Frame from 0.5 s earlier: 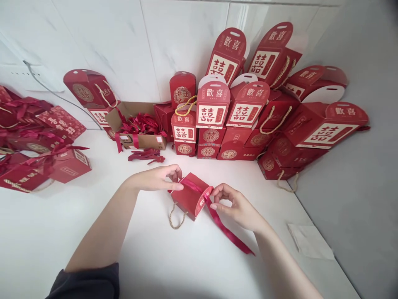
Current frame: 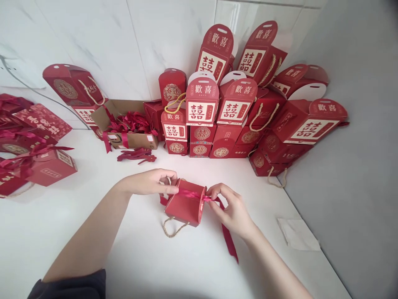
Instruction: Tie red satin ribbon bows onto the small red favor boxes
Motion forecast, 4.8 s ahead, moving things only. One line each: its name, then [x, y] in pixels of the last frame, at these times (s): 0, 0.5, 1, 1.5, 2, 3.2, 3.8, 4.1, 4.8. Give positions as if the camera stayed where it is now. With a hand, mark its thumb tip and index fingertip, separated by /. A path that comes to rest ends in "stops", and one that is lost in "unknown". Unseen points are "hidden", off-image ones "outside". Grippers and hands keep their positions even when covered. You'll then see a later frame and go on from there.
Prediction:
small red favor box with gold rope handle: [186, 203] [189, 210] [188, 215] [189, 211] [187, 213] stops
red satin ribbon: [192, 194] [190, 201] [189, 201] [190, 202] [189, 196] [200, 171] [198, 172] [198, 172] [202, 177]
left hand: [180, 190]/[175, 191] [165, 201]/[155, 195] [167, 208]/[161, 204] [166, 208]/[160, 204] [150, 194]/[148, 197] [196, 158]/[192, 162] [201, 161]/[200, 167] [200, 158]/[200, 164] [202, 161]/[203, 162]
right hand: [212, 200]/[213, 202] [224, 210]/[220, 217] [215, 202]/[215, 198] [213, 209]/[212, 204] [228, 199]/[235, 210] [198, 167]/[212, 136] [198, 172]/[210, 132] [193, 176]/[200, 141] [203, 161]/[202, 164]

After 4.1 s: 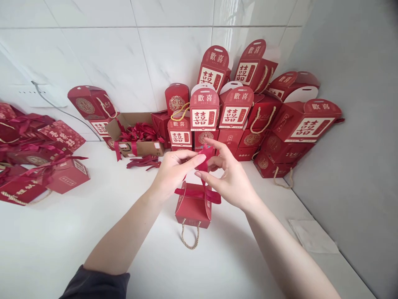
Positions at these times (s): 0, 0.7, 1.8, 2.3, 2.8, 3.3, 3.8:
small red favor box with gold rope handle: [193, 205] [193, 205] [211, 215] [217, 215] stops
red satin ribbon: [205, 169] [208, 173] [224, 163] [225, 166] [231, 169] [232, 167] [233, 162]
left hand: [206, 156]/[206, 162] [208, 158]/[209, 159] [201, 214]/[215, 196] [212, 209]/[221, 196] [216, 213]/[224, 202] [216, 211]/[224, 209] [219, 212]/[223, 211]
right hand: [200, 173]/[205, 141] [209, 158]/[208, 162] [244, 126]/[242, 131] [237, 137]/[236, 142] [246, 141]/[245, 145] [246, 141]/[246, 145] [248, 137]/[248, 144]

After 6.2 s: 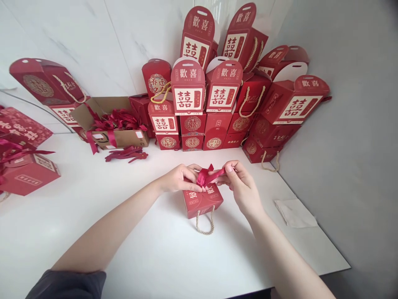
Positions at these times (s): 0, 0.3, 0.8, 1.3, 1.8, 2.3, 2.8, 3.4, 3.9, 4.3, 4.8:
small red favor box with gold rope handle: [203, 199] [202, 198] [203, 198] [204, 190] [200, 198] [201, 195] [202, 196] [203, 194] [205, 194] stops
red satin ribbon: [206, 176] [206, 177] [208, 176] [188, 173] [176, 196] [196, 188] [199, 190] [206, 186] [209, 188] [210, 189] [214, 185]
left hand: [203, 193]/[206, 191] [203, 193]/[205, 192] [204, 193]/[207, 190] [203, 179]/[201, 189] [204, 187]/[203, 190] [203, 187]/[202, 189] [204, 192]/[204, 192] [198, 180]/[205, 181] [201, 183]/[208, 184] stops
right hand: [229, 165]/[225, 171] [213, 172]/[217, 164] [222, 169]/[223, 169] [174, 200]/[167, 210] [193, 184]/[187, 183] [209, 188]/[217, 190] [210, 185]/[212, 189] [209, 177]/[199, 178] [212, 183]/[207, 177] [214, 184]/[208, 176] [220, 175]/[216, 171]

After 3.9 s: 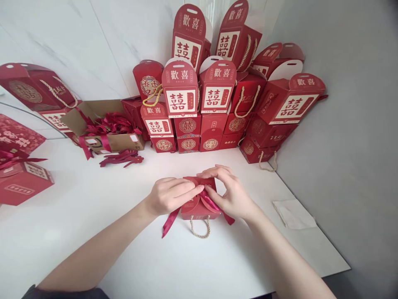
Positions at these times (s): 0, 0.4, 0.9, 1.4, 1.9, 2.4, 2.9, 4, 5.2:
red satin ribbon: [205, 194] [206, 195] [210, 190] [216, 183] [212, 185] [214, 187] [216, 179] [202, 193] [200, 191]
left hand: [196, 189]/[203, 190] [196, 189]/[203, 189] [195, 190]/[203, 190] [194, 192]/[203, 193] [195, 194]/[205, 194] [197, 195]/[205, 194] [196, 189]/[205, 190] [191, 199]/[181, 199] [188, 190]/[195, 198]
right hand: [208, 188]/[203, 182] [210, 189]/[204, 181] [215, 180]/[211, 176] [248, 162]/[243, 153] [220, 172]/[220, 182] [219, 176]/[208, 172] [219, 184]/[211, 173] [224, 187]/[225, 184] [213, 191]/[222, 201]

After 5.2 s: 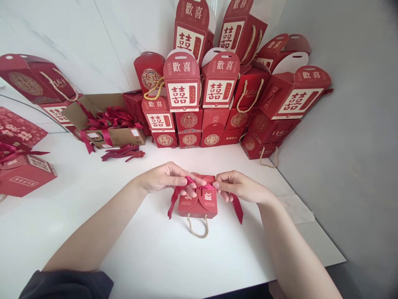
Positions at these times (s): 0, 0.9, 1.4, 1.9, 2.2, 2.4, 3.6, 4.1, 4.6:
red satin ribbon: [200, 184] [192, 182] [198, 181] [192, 184] [191, 181] [191, 178] [197, 182] stops
left hand: [189, 183]/[195, 190] [199, 191]/[202, 188] [201, 182]/[193, 182] [198, 174]/[191, 178] [197, 190]/[195, 181] [194, 185]/[199, 179] [192, 177]/[189, 183] [183, 182]/[176, 186] [179, 190]/[185, 199]
right hand: [213, 185]/[222, 194] [201, 185]/[193, 184] [207, 173]/[205, 178] [204, 183]/[199, 189] [205, 188]/[199, 189] [203, 188]/[199, 189] [203, 180]/[200, 183] [219, 180]/[220, 181] [211, 179]/[209, 179]

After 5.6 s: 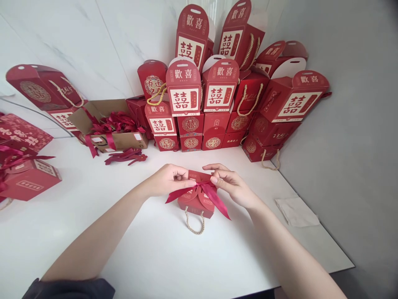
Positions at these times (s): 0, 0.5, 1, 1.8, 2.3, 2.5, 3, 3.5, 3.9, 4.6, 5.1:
red satin ribbon: [200, 186] [200, 182] [195, 180] [203, 180] [200, 178] [199, 179] [199, 181] [201, 184] stops
left hand: [196, 184]/[180, 187] [192, 180]/[188, 187] [190, 170]/[187, 183] [190, 170]/[183, 182] [196, 183]/[192, 180] [195, 185]/[191, 182] [194, 177]/[182, 187] [195, 180]/[180, 187] [199, 179]/[186, 188] [204, 189]/[192, 188] [206, 197]/[182, 189]
right hand: [211, 178]/[216, 190] [213, 174]/[215, 188] [208, 191]/[205, 188] [177, 206]/[176, 199] [212, 203]/[213, 197] [225, 208]/[224, 204] [216, 175]/[215, 170] [226, 193]/[231, 189] [226, 193]/[227, 193] [216, 176]/[214, 176] [208, 177]/[214, 185]

